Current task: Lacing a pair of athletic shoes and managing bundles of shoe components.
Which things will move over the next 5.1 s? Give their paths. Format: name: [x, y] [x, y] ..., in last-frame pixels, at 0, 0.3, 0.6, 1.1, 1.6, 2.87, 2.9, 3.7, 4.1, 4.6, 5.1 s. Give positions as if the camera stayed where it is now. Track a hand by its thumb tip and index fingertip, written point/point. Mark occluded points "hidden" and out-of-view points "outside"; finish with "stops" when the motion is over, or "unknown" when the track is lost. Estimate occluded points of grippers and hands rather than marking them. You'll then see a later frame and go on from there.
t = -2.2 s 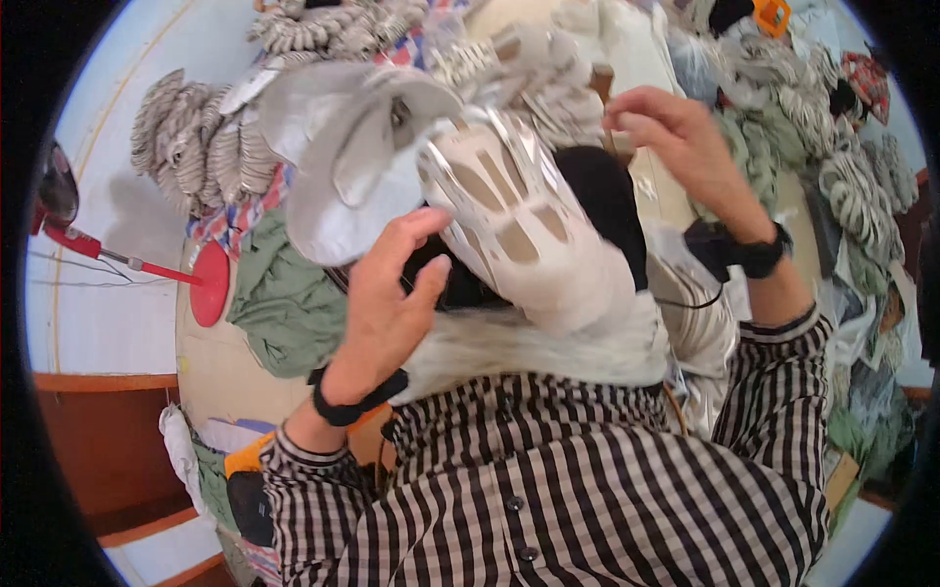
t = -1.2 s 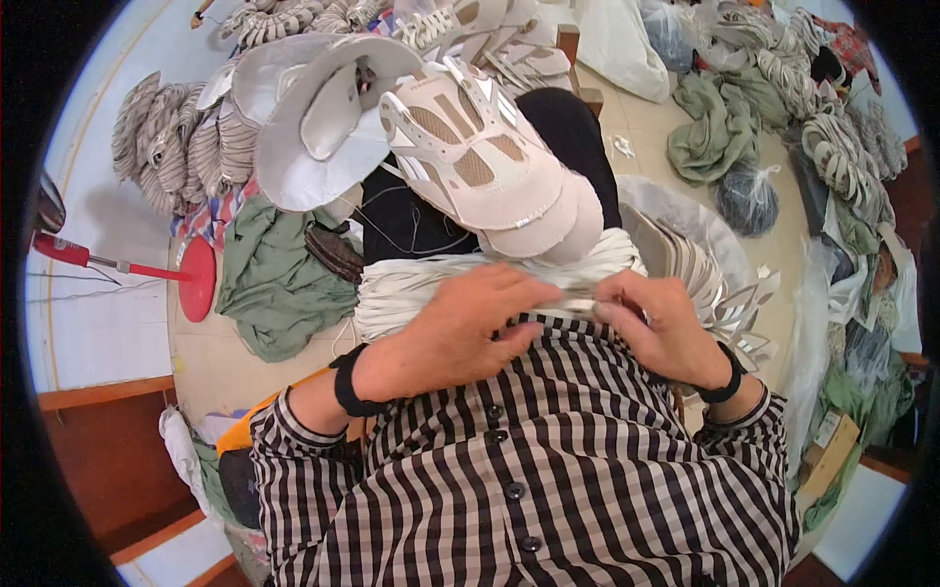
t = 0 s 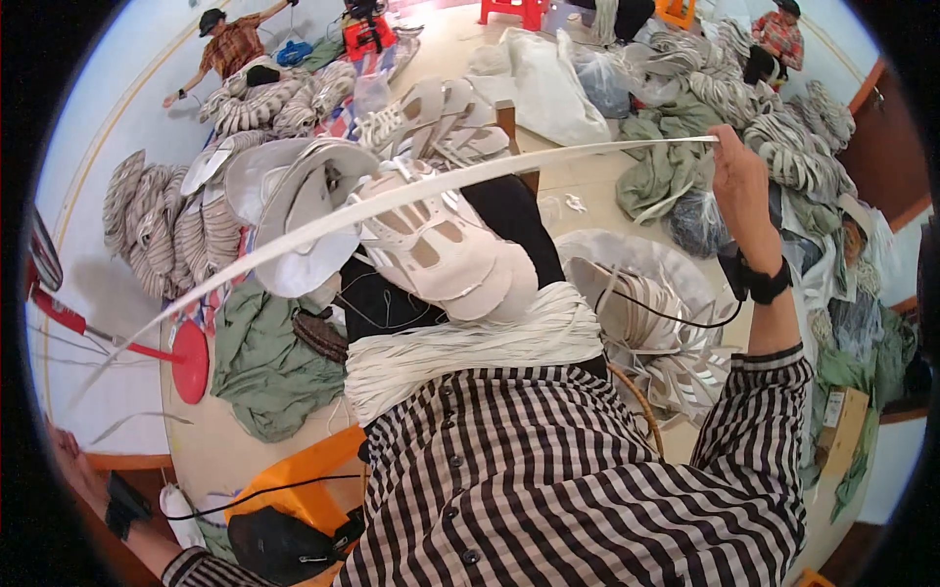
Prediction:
flat white shoelace: [397, 194] [433, 295] [437, 341] [542, 206] [480, 241] [488, 244] [488, 244] [487, 233] [474, 247] [473, 245] [445, 249]
right hand: [722, 153]/[717, 143] [713, 174]/[709, 164] [730, 180]/[724, 171] [495, 159]/[495, 159] [449, 217]/[449, 209] [449, 227]/[445, 224] [449, 225]/[445, 222] [454, 222]/[440, 212] [444, 231]/[441, 224] [428, 210]/[430, 218] [430, 227]/[450, 249]

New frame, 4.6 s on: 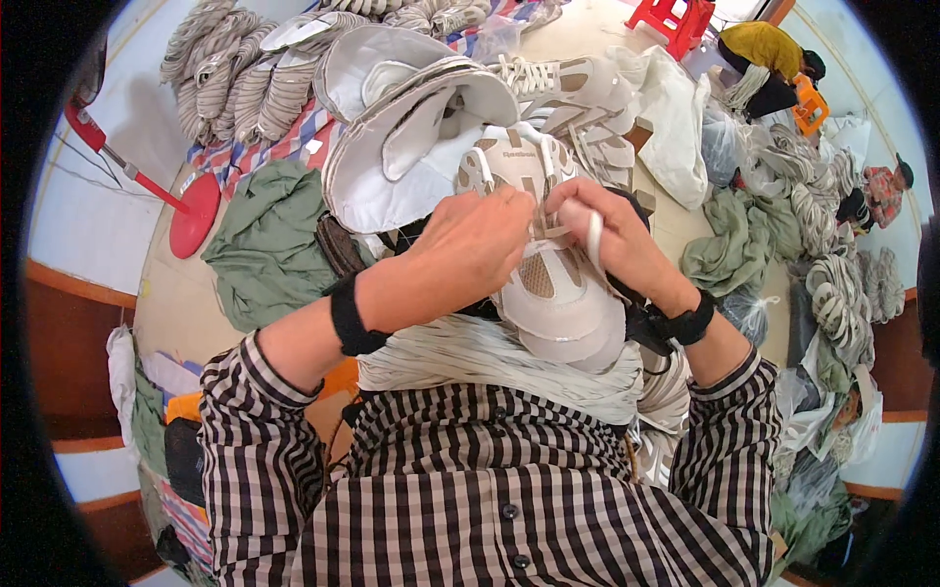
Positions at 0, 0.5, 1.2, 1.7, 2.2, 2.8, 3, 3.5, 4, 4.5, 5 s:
flat white shoelace: [549, 242] [522, 233] [521, 232] [537, 220] [525, 221] [531, 217] [532, 213] [542, 224] [542, 224] [542, 223] [534, 220]
left hand: [518, 236]/[507, 224] [310, 321]/[304, 305] [483, 260]/[467, 252] [202, 296]/[201, 285] [212, 287]/[213, 279] [474, 298]/[480, 287] [467, 315]/[483, 301] [454, 376]/[458, 369] [370, 418]/[398, 393] [409, 316]/[423, 310] [471, 247]/[474, 231]
right hand: [566, 208]/[557, 214] [565, 230]/[564, 259] [629, 353]/[619, 347] [891, 341]/[891, 295] [773, 239]/[766, 232] [788, 458]/[786, 456] [785, 444]/[783, 443] [753, 338]/[751, 327] [669, 468]/[667, 469] [751, 368]/[737, 359] [646, 273]/[644, 258]

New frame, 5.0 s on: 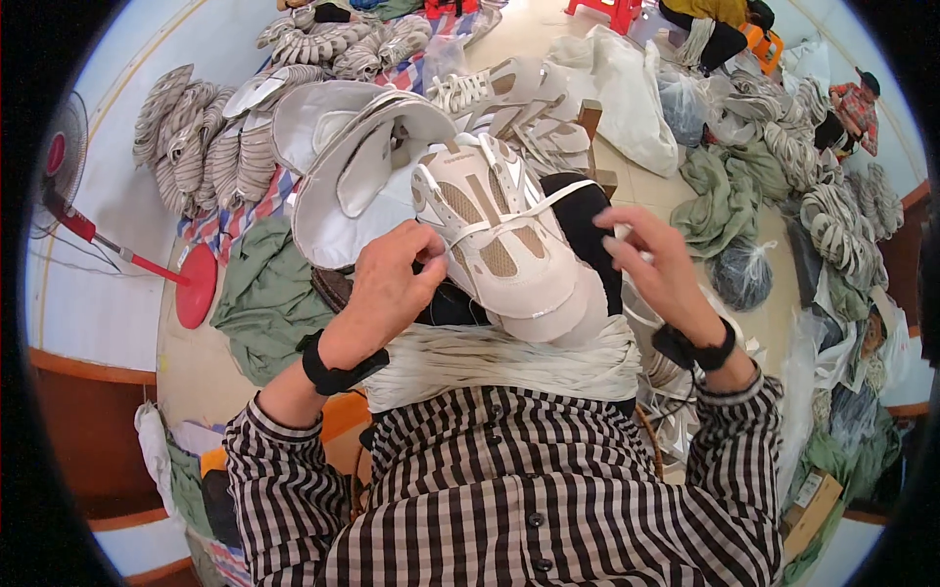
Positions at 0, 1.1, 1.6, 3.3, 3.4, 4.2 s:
beige and white sneaker uppers: [504, 239] [502, 197] [525, 307] [577, 239] [574, 240] [555, 247]
flat white shoelace: [492, 223] [531, 204] hidden [451, 326] [451, 326] [544, 266]
brown patterned zip bag: [332, 288] hidden hidden [361, 309] [356, 311] [324, 303]
left hand: [433, 262]/[431, 247] [678, 311]/[694, 296] [686, 173]/[679, 151] [325, 285]/[326, 285] [323, 286]/[323, 286] [292, 289]/[288, 288]
right hand: [606, 245]/[601, 232] [623, 289]/[616, 241] [573, 253]/[561, 227] [645, 226]/[647, 228] [644, 224]/[644, 224] [623, 224]/[618, 228]

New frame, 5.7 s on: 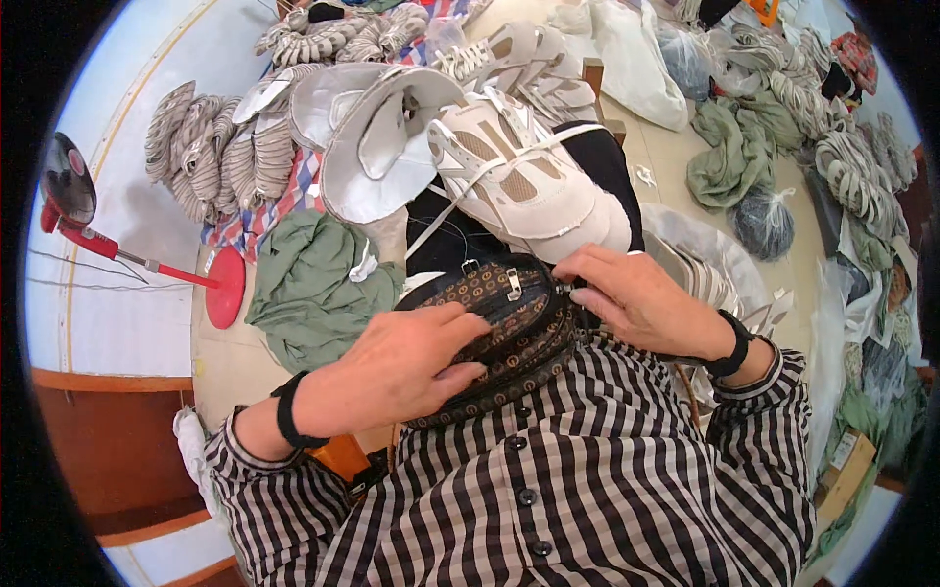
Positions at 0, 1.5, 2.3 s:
brown patterned zip bag: [496, 335] [457, 337] [475, 340]
left hand: [474, 367]/[481, 332] [424, 311]/[411, 305] [438, 320]/[427, 312]
right hand: [577, 300]/[564, 276] [529, 307]/[499, 294] [524, 324]/[509, 306]

